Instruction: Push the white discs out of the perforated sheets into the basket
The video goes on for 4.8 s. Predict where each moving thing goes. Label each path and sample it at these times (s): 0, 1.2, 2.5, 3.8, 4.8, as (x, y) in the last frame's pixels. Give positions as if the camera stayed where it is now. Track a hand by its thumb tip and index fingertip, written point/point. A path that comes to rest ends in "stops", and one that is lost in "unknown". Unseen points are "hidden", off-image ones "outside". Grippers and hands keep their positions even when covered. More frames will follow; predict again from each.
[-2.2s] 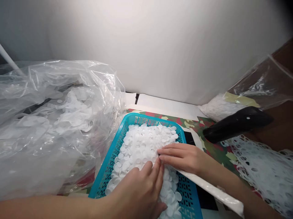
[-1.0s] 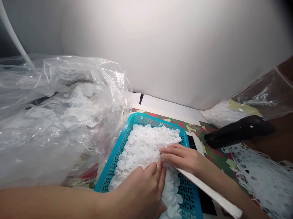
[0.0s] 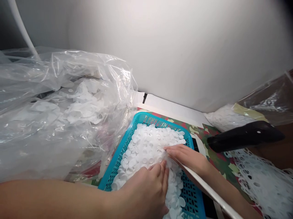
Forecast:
white-handled craft knife: (204, 185) (204, 169) (202, 192) (218, 176) (205, 192)
white perforated sheet: (157, 152) (156, 153) (156, 153) (160, 158) (158, 159)
left hand: (170, 202)/(170, 168) (170, 207)/(171, 169) (170, 207)/(169, 171) (170, 203)/(167, 180) (168, 200)/(167, 180)
right hand: (174, 161)/(164, 157) (173, 160)/(167, 162) (172, 166)/(164, 164) (178, 169)/(174, 171) (173, 170)/(166, 172)

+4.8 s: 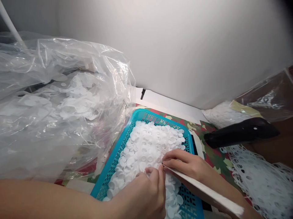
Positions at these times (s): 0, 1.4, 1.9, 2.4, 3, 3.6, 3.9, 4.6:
white-handled craft knife: (202, 188) (211, 175) (227, 164) (211, 173) (203, 173) (203, 191) (198, 189) (214, 180)
white perforated sheet: (156, 156) (155, 155) (161, 158) (155, 155) (152, 153) (152, 155) (152, 155) (152, 158)
turquoise plastic basket of discs: (150, 165) (150, 165) (150, 171) (149, 166) stops
left hand: (165, 196)/(165, 176) (163, 195)/(166, 177) (155, 197)/(165, 183) (160, 192)/(165, 174) (161, 191)/(162, 175) (162, 190)/(164, 174) (162, 192)/(165, 174) (163, 193)/(166, 177)
right hand: (171, 166)/(163, 168) (173, 164)/(164, 163) (185, 156)/(177, 153) (170, 167)/(163, 165) (167, 166)/(159, 165) (167, 166)/(156, 163) (170, 166)/(157, 161) (168, 167)/(160, 165)

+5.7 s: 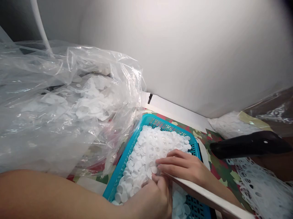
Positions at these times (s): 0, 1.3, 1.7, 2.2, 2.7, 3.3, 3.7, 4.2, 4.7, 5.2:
white-handled craft knife: (207, 194) (216, 182) (235, 184) (208, 167) (204, 172) (200, 176) (193, 180) (194, 188) (192, 187) (202, 179)
white perforated sheet: (157, 161) (165, 162) (162, 165) (159, 165) (157, 160) (156, 157) (155, 157) (154, 157) (156, 158) (153, 156)
turquoise plastic basket of discs: (157, 172) (158, 177) (157, 178) (155, 175) stops
left hand: (163, 195)/(164, 182) (160, 200)/(172, 193) (167, 203)/(173, 190) (166, 207)/(171, 192) (167, 203)/(164, 177) (163, 196)/(164, 179) (165, 196)/(164, 182) (163, 193)/(164, 183) (165, 193)/(164, 183) (163, 196)/(164, 185)
right hand: (167, 171)/(159, 173) (184, 154)/(174, 147) (177, 163)/(169, 161) (171, 167)/(164, 165) (168, 165)/(158, 160) (165, 167)/(154, 164) (163, 166)/(153, 164) (163, 167)/(153, 162) (170, 163)/(157, 155) (165, 169)/(155, 168)

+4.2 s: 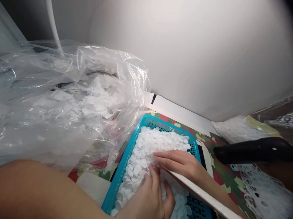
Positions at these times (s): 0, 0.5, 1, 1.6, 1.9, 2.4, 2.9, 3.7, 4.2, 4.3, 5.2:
white-handled craft knife: (197, 190) (195, 189) (205, 181) (197, 181) (188, 195) (179, 198) (206, 179) (213, 172) (211, 153) (214, 151) (235, 151)
white perforated sheet: (156, 157) (158, 158) (155, 156) (154, 158) (154, 158) (153, 157) (156, 163) (160, 164) (169, 161) (172, 162) (181, 157)
left hand: (164, 193)/(165, 184) (166, 194)/(165, 184) (164, 197)/(165, 186) (163, 201)/(168, 190) (165, 198)/(167, 192) (164, 198)/(166, 191) (163, 200)/(166, 189) (158, 205)/(167, 190) (155, 169)/(153, 173) (157, 167)/(154, 169) (168, 149)/(166, 151)
right hand: (165, 167)/(155, 162) (172, 163)/(159, 155) (167, 169)/(157, 168) (164, 171)/(154, 171) (160, 176)/(151, 174) (165, 176)/(154, 171) (169, 166)/(157, 165) (171, 162)/(163, 157) (176, 153)/(168, 152) (179, 150)/(171, 149) (197, 144)/(190, 145)

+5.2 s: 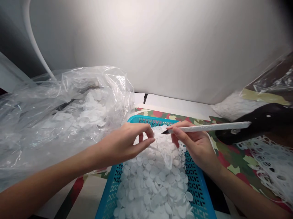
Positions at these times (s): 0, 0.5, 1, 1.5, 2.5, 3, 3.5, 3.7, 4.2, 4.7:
white-handled craft knife: (206, 128) (189, 129) (202, 122) (216, 118) (208, 117) (205, 113) (202, 110) (197, 116) (193, 143) (219, 131)
white perforated sheet: (162, 145) (154, 137) (163, 132) (165, 123) (164, 127) (170, 129) (176, 131) (178, 132) (157, 135) (155, 124)
left hand: (151, 141)/(151, 143) (152, 125)/(150, 128) (146, 146)/(140, 152) (147, 132)/(139, 146) (147, 144)/(142, 149) outside outside/(261, 154) (172, 133)/(169, 151) (160, 127)/(161, 131) (158, 133)/(148, 123)
right hand: (174, 130)/(168, 132) (163, 139)/(159, 141) (176, 123)/(170, 125) (181, 116)/(176, 115) (178, 118)/(173, 119) unknown

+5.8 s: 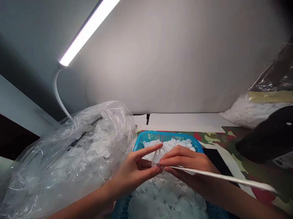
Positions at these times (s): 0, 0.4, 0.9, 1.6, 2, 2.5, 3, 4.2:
white-handled craft knife: (215, 176) (195, 196) (206, 187) (218, 175) (211, 189) (205, 189) (222, 180) (203, 185)
white perforated sheet: (158, 157) (158, 158) (162, 163) (158, 158) stops
left hand: (163, 170)/(162, 146) (163, 171)/(162, 145) (165, 175)/(162, 146) (162, 170)/(156, 143) (162, 172)/(158, 144) (162, 172)/(158, 143) (160, 171)/(154, 139) (162, 174)/(157, 141)
right hand: (169, 170)/(162, 170) (165, 171)/(158, 168) (177, 164)/(164, 158) (171, 166)/(163, 165) (168, 170)/(163, 172) (172, 164)/(162, 160) (173, 160)/(167, 159) (166, 172)/(160, 175)

